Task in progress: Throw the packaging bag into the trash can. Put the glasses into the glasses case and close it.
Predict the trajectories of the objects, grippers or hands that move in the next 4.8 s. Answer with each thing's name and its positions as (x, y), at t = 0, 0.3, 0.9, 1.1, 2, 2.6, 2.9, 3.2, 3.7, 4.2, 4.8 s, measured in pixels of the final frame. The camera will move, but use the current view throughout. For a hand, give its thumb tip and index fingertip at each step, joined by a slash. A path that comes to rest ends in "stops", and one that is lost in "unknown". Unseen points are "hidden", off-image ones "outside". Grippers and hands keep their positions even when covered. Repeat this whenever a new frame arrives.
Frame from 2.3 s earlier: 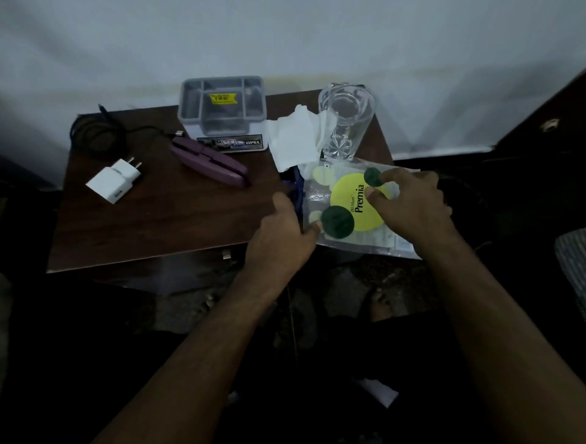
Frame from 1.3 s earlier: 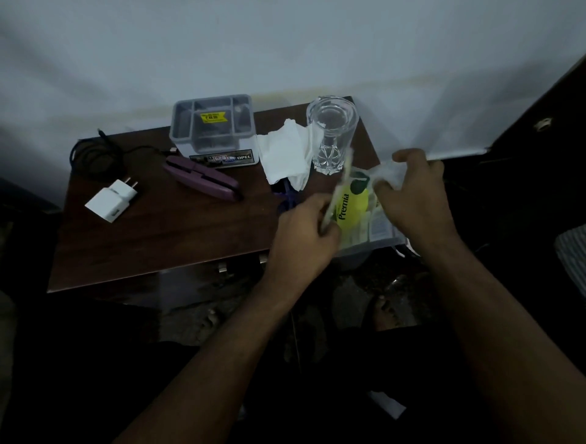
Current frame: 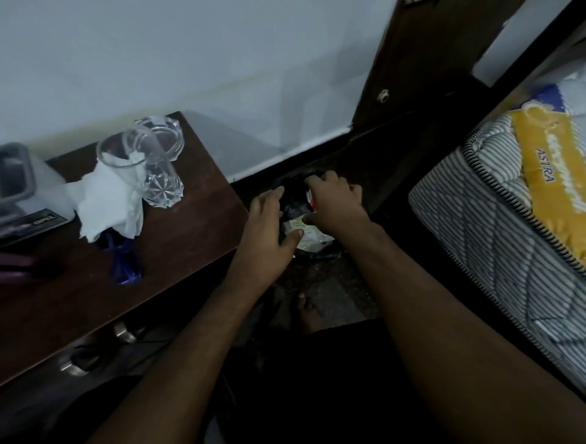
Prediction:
plastic packaging bag with yellow-green print: (309, 234) (294, 240) stops
purple glasses case: (14, 268) (14, 268) (14, 268) (14, 268) outside outside outside outside outside (20, 286) (31, 284)
blue-framed glasses: (121, 256) (121, 256) (121, 256) (121, 256) (121, 256) (121, 256) (120, 258) (119, 260) (43, 242) (32, 287) (26, 292)
left hand: (300, 231)/(282, 186) (242, 229)/(230, 194) outside outside outside outside outside outside outside outside outside
right hand: (305, 215)/(310, 180) (253, 192)/(257, 167) (0, 253)/(14, 234) outside outside outside outside/(7, 249) (104, 253)/(115, 233) (48, 240)/(68, 240) (23, 279)/(34, 265) (12, 281)/(33, 269)

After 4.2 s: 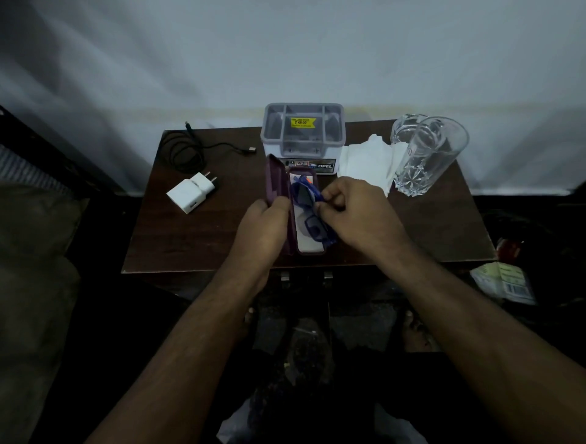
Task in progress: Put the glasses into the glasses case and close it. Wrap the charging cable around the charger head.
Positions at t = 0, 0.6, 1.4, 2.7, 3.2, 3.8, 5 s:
purple glasses case: (295, 207) (298, 209) (295, 203) (283, 198) (283, 204) (304, 206) (330, 210)
blue-framed glasses: (313, 212) (311, 214) (307, 202) hidden hidden hidden hidden
left hand: (283, 199)/(291, 211) (285, 206)/(294, 210) (273, 196)/(282, 197) (273, 171)/(254, 167) (266, 171)/(258, 182) (288, 203)/(277, 196) (205, 186)/(182, 177)
right hand: (316, 204)/(322, 197) (312, 202)/(323, 200) (323, 176)/(316, 211) (287, 212)/(283, 193) (294, 204)/(287, 192) (315, 234)/(319, 193) (225, 212)/(234, 194)

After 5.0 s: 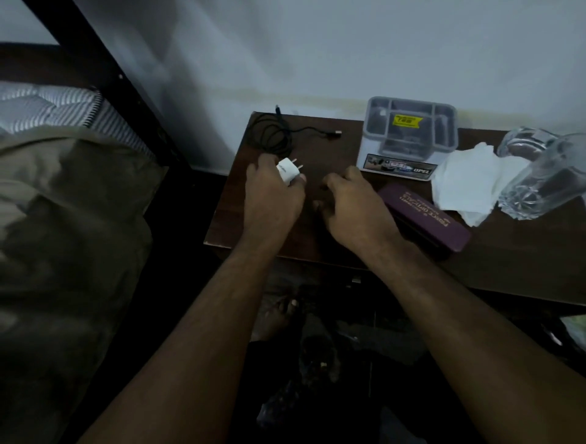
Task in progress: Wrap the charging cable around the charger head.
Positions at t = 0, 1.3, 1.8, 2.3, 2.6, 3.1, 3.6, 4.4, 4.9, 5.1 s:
white charger head: (287, 171) (328, 262) outside outside outside outside outside outside (392, 435) (390, 429)
black charging cable: (273, 134) (335, 196) (417, 394) (448, 435) (429, 419) outside outside outside outside outside
left hand: (301, 173)/(277, 160) (345, 243)/(333, 234) outside outside outside/(427, 393) (311, 335)/(335, 358) (385, 385)/(376, 361) (403, 393)/(389, 366) (404, 375)/(386, 344) (400, 367)/(385, 342)
right hand: (315, 202)/(324, 185) (361, 210)/(353, 216) (491, 362)/(465, 357) outside/(560, 373) (555, 425)/(484, 398) (446, 439)/(412, 424) outside outside/(420, 443) (434, 435)/(411, 424) (430, 422)/(414, 411)

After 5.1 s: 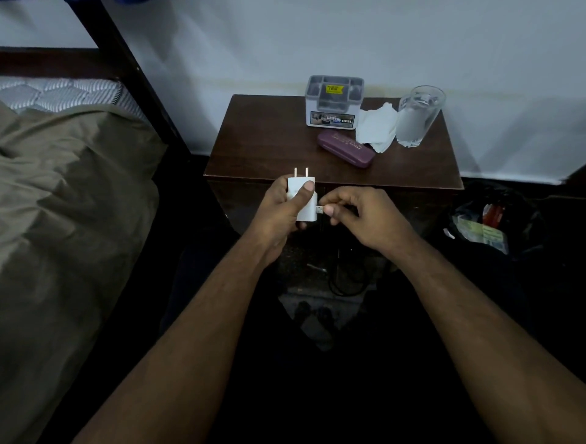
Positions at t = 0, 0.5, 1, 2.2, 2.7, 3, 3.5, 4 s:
white charger head: (302, 200) (293, 192) (290, 190) (308, 209) (312, 209) (313, 215) (315, 217) (291, 196)
black charging cable: (348, 270) (346, 249) (344, 269) (349, 264) (354, 266) (352, 269) (349, 268) (352, 248)
left hand: (310, 183)/(307, 183) (292, 158)/(298, 176) (281, 178)/(286, 181) (299, 166)/(301, 186) (308, 173)/(305, 182) (314, 180)/(307, 185) (318, 186)/(312, 189) (308, 167)/(297, 175)
right hand: (326, 207)/(319, 206) (328, 200)/(328, 195) (330, 190)/(321, 192) (327, 190)/(321, 197) (328, 193)/(323, 202) (325, 203)/(324, 209) (323, 205)/(322, 213) (338, 168)/(333, 189)

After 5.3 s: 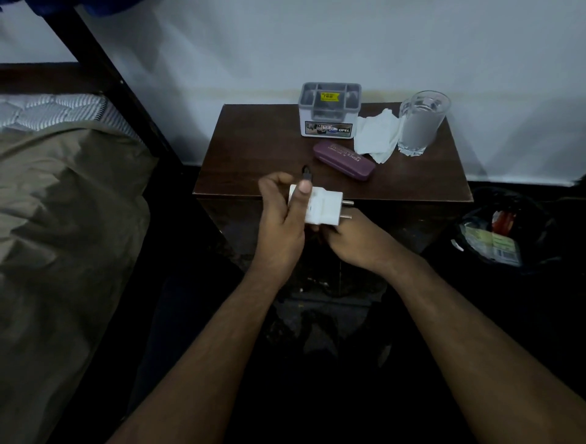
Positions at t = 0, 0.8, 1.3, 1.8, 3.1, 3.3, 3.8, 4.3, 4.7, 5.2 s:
white charger head: (317, 205) (299, 194) (329, 226) (321, 211) (281, 182) (282, 186) (320, 208) (316, 196) (304, 193) (281, 189)
black charging cable: (308, 176) (305, 177) (346, 190) (323, 184) (268, 191) (262, 170) (312, 179) (299, 178) (286, 181) (264, 174)
left hand: (303, 183)/(295, 185) (310, 187)/(302, 175) (323, 188)/(336, 202) (318, 173)/(328, 186) (273, 167)/(254, 169) (279, 169)/(256, 162) (302, 171)/(306, 180) (318, 168)/(316, 172) (302, 165)/(300, 172) (293, 167)/(263, 168)
right hand: (322, 225)/(301, 212) (306, 212)/(315, 211) (315, 199)/(326, 194) (325, 178)/(329, 188) (305, 222)/(307, 230) (308, 210)/(299, 214) (317, 175)/(324, 176) (323, 198)/(314, 197) (309, 222)/(304, 221) (288, 225)/(308, 230)

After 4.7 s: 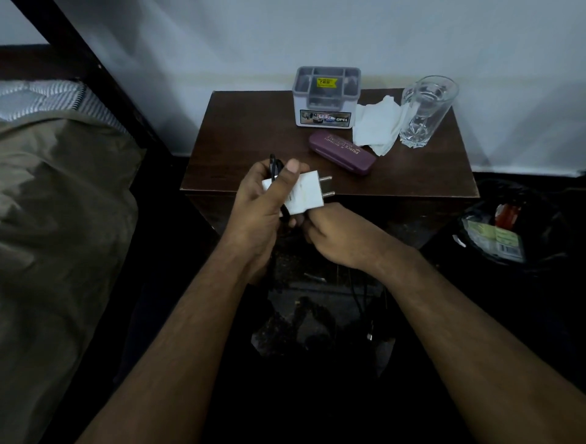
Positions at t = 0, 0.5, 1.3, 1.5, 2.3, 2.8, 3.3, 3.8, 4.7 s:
white charger head: (297, 193) (271, 188) (318, 214) (311, 205) (270, 184) (282, 204) (311, 211) (279, 180) (281, 196)
black charging cable: (277, 179) (253, 172) (306, 189) (295, 178) (253, 174) (274, 180) (296, 185) (257, 177) (276, 186)
left hand: (294, 162)/(292, 170) (284, 164)/(252, 165) (334, 194)/(321, 187) (318, 174)/(313, 181) (283, 159)/(250, 164) (304, 177)/(281, 182) (328, 189)/(312, 186) (268, 149)/(265, 167) (314, 191)/(275, 176)
right hand: (303, 223)/(298, 221) (279, 229)/(301, 233) (320, 169)/(321, 175) (325, 186)/(319, 192) (290, 238)/(286, 230) (295, 212)/(294, 215) (322, 187)/(321, 193) (291, 233)/(290, 218) (299, 226)/(300, 225)

